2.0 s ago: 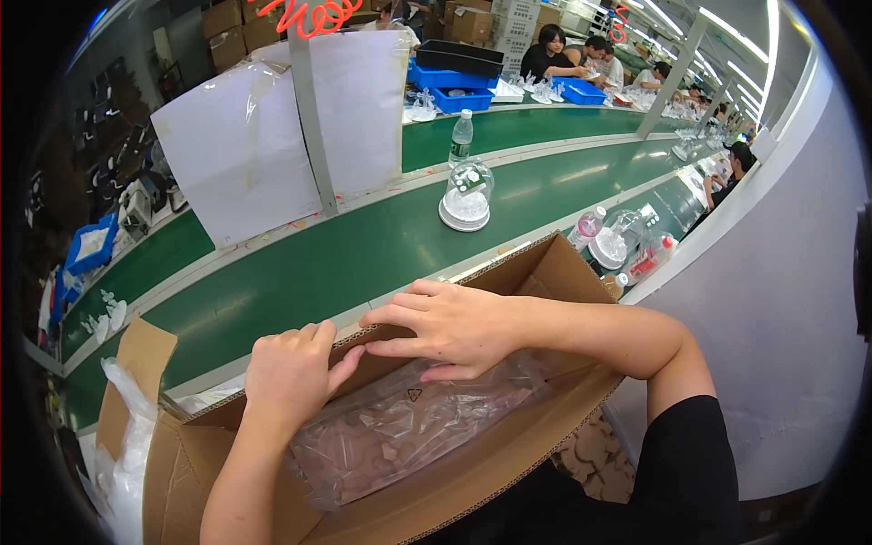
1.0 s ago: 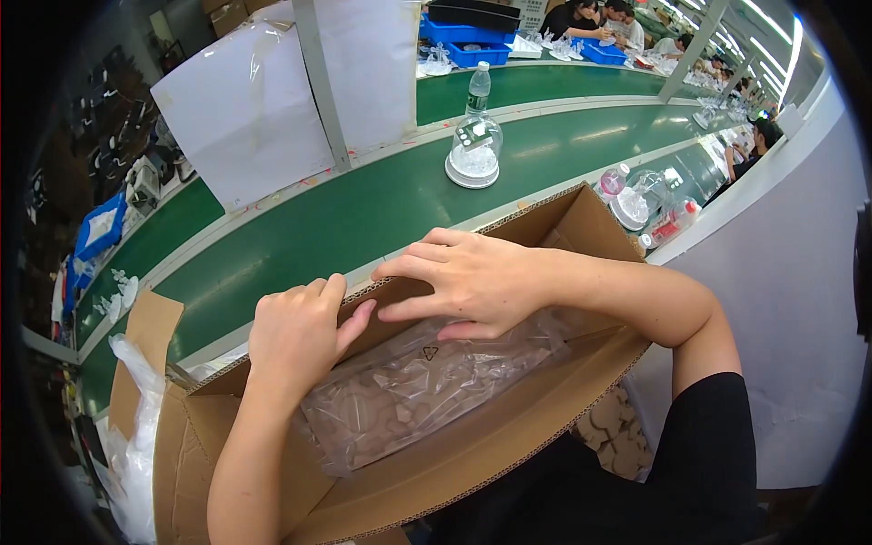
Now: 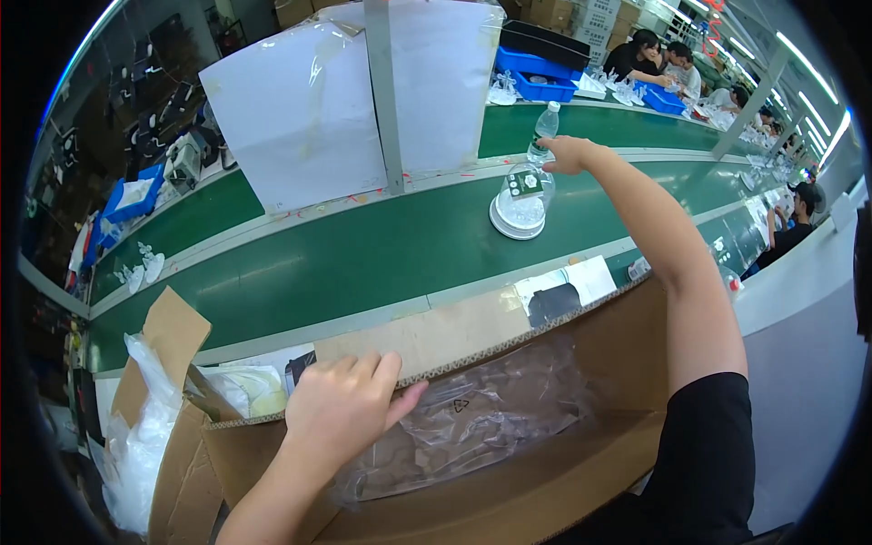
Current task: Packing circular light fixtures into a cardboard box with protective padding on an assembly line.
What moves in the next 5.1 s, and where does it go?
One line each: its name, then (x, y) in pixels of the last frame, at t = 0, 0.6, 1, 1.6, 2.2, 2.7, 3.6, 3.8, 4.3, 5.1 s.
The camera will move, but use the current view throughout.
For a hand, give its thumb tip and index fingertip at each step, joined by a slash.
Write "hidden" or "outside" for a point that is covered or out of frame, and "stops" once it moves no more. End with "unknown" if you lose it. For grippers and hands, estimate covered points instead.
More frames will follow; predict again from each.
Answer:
clear dome lamp with white base and green tag: (522, 202) (511, 199) (504, 208) (299, 284) hidden outside (599, 478) (579, 442) (551, 419) outside
long open cardboard box: (463, 425) (458, 422) (452, 430) (438, 465) stops
left hand: (410, 386)/(375, 382) (415, 392)/(380, 385) (419, 386)/(380, 385) (425, 364)/(386, 333) (428, 390)/(373, 255) (464, 396)/(429, 299) (482, 492)/(455, 352) (468, 483)/(453, 349) (459, 484)/(448, 337) (355, 491)/(431, 321)
right hand: (543, 170)/(536, 141) (537, 192)/(529, 162) (532, 197)/(518, 184) (552, 74)/(541, 72) (650, 155)/(622, 143) (645, 175)/(618, 162) (746, 491)/(726, 347) (707, 514)/(713, 374) (649, 543)/(688, 428) (782, 220)/(733, 196)

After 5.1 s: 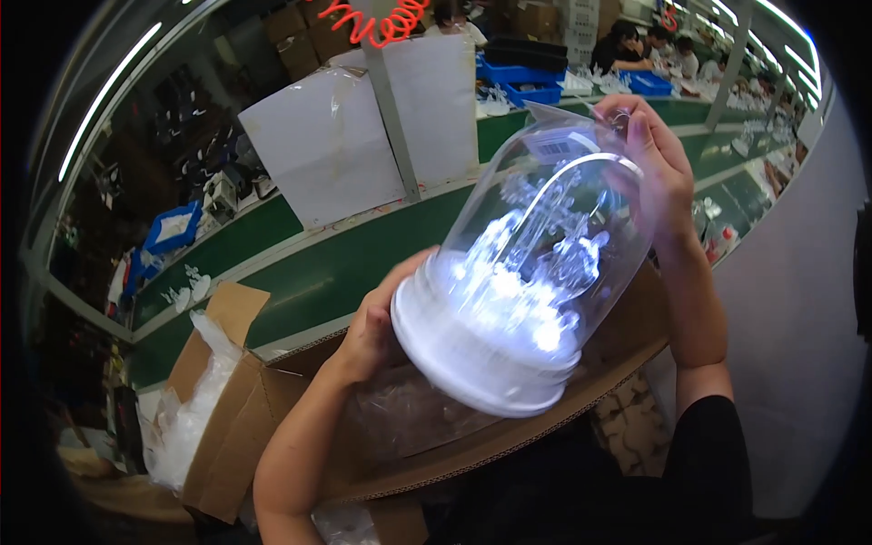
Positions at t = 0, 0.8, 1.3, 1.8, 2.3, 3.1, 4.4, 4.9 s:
clear dome lamp with white base and green tag: (525, 270) (448, 347) (313, 437) (369, 418) (372, 425) (368, 417) (383, 416) (379, 421)
left hand: (368, 314)/(426, 247) (332, 245)/(394, 221) (275, 319)/(297, 240) (354, 464)/(332, 428) (306, 432)/(296, 406) (320, 438)/(314, 425) (328, 442)/(325, 434) (326, 441)/(326, 433)
right hand: (632, 117)/(594, 118) (632, 147)/(580, 126) (383, 319)/(364, 276) (398, 390)/(373, 382) (392, 392)/(372, 386) (388, 410)/(371, 402) (405, 419)/(391, 407) (399, 449)/(361, 414)

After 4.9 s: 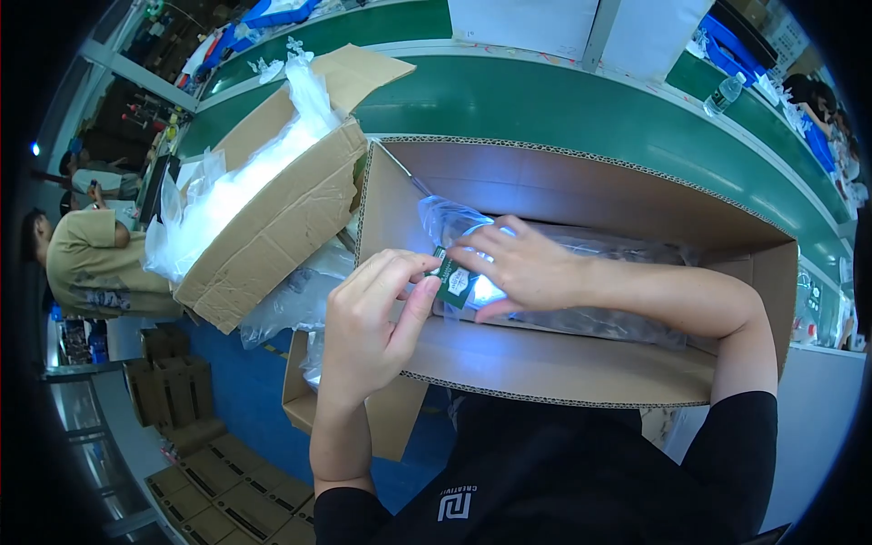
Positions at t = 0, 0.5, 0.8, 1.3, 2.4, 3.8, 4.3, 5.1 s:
clear dome lamp with white base and green tag: (484, 274) (486, 271) (488, 270) (506, 270) (491, 268) stops
long open cardboard box: (570, 277) (570, 277) (570, 277) (570, 277) (595, 272) (594, 272) (582, 278) (567, 274)
left hand: (426, 277)/(430, 266) (429, 281)/(433, 268) (431, 282)/(431, 271) (425, 273)/(427, 260) (604, 177)/(580, 150) (599, 184)/(586, 159) (602, 174)/(587, 154) (611, 170)/(593, 153)
right hand: (479, 315)/(459, 254) (540, 307)/(522, 304) (603, 296)/(587, 268) (543, 292)/(517, 244) (674, 186)/(683, 175) (674, 196)/(686, 182) (644, 283)/(652, 247) (525, 335)/(518, 329)

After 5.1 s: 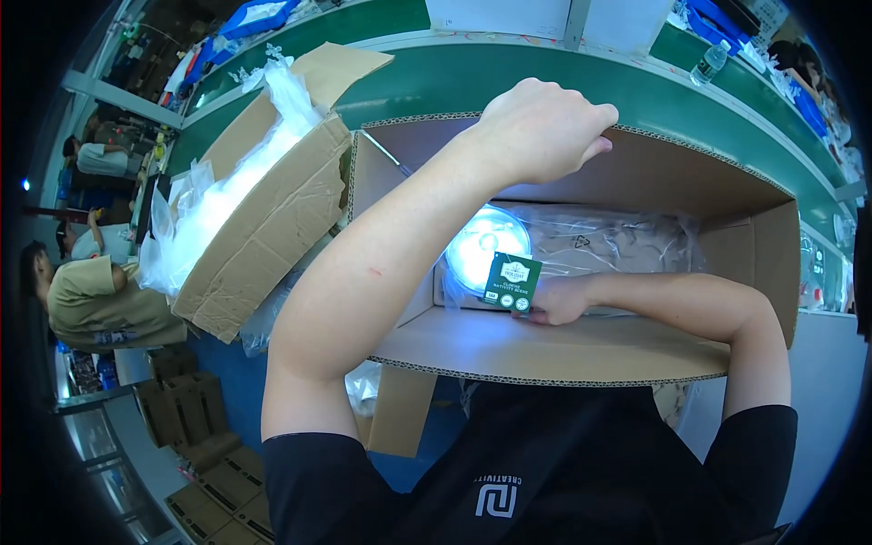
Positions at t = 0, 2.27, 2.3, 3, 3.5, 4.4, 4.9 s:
long open cardboard box: (565, 256) (584, 260) (584, 259) (584, 258) (584, 258) (590, 261) (594, 256)
left hand: (601, 146)/(582, 130) (592, 147)/(570, 131) (591, 146)/(569, 131) (592, 150)/(573, 130) (591, 154)/(574, 130) (593, 153)/(577, 133) (582, 159)/(566, 137)
right hand: (529, 321)/(521, 316) (645, 260)/(644, 245) (640, 267)/(641, 251) (645, 251)/(638, 215) (570, 269)/(550, 239) (590, 494)/(564, 475) outside/(594, 544)

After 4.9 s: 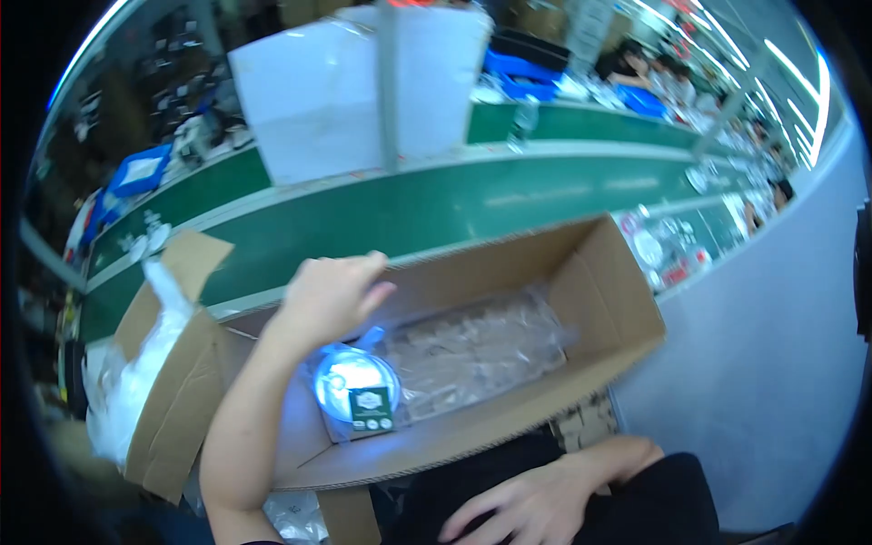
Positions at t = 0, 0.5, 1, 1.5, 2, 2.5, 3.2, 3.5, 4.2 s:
long open cardboard box: (439, 358) (425, 362) (440, 368) (462, 366) (447, 358) (442, 358) (429, 358) (423, 346) (423, 343)
left hand: (385, 291)/(370, 276) (408, 284)/(391, 271) (405, 292)/(387, 278) (379, 276)/(369, 246) (387, 289)/(373, 270) (404, 291)/(384, 276) (408, 285)/(388, 270) (406, 274)/(389, 260) (404, 276)/(389, 268)
right hand: outside outside/(493, 541) outside outside outside (600, 522)/(573, 497) (498, 252)/(505, 237) (499, 239)/(505, 228) (497, 247)/(509, 241)

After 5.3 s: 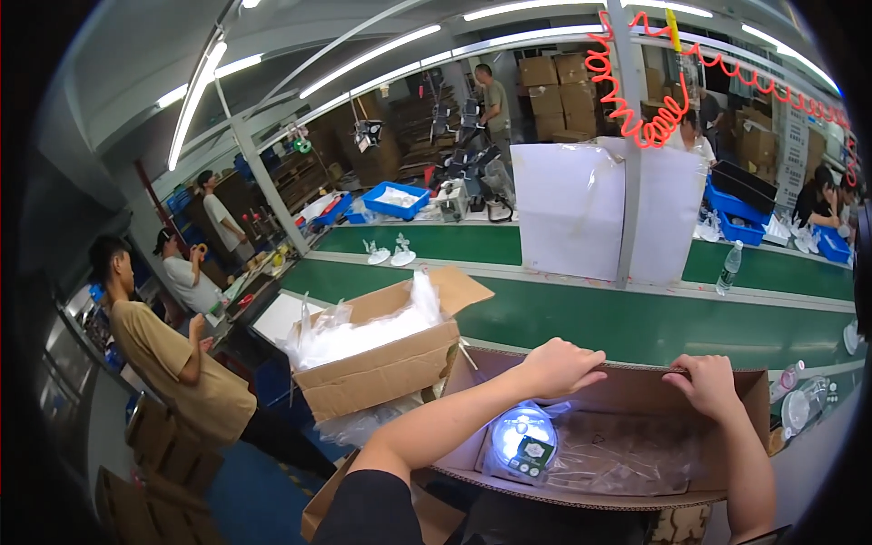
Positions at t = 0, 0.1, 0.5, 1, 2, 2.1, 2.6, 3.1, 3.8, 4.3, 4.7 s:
long open cardboard box: (597, 436) (597, 439) (600, 437) (605, 433) (605, 429) (605, 430) (603, 429) (599, 433) (606, 431) (610, 432) (614, 430)
left hand: (602, 378)/(589, 366) (602, 381)/(588, 368) (602, 379)/(597, 364) (604, 391)/(636, 367) stops
right hand: (665, 379)/(678, 373) (665, 384)/(678, 377) (665, 382)/(675, 366) (643, 405)/(640, 375) (647, 403)/(639, 365) (647, 404)/(640, 366) (646, 404)/(640, 367) (650, 405)/(644, 371) (649, 403)/(642, 368) (642, 401)/(636, 368) (641, 398)/(635, 368)

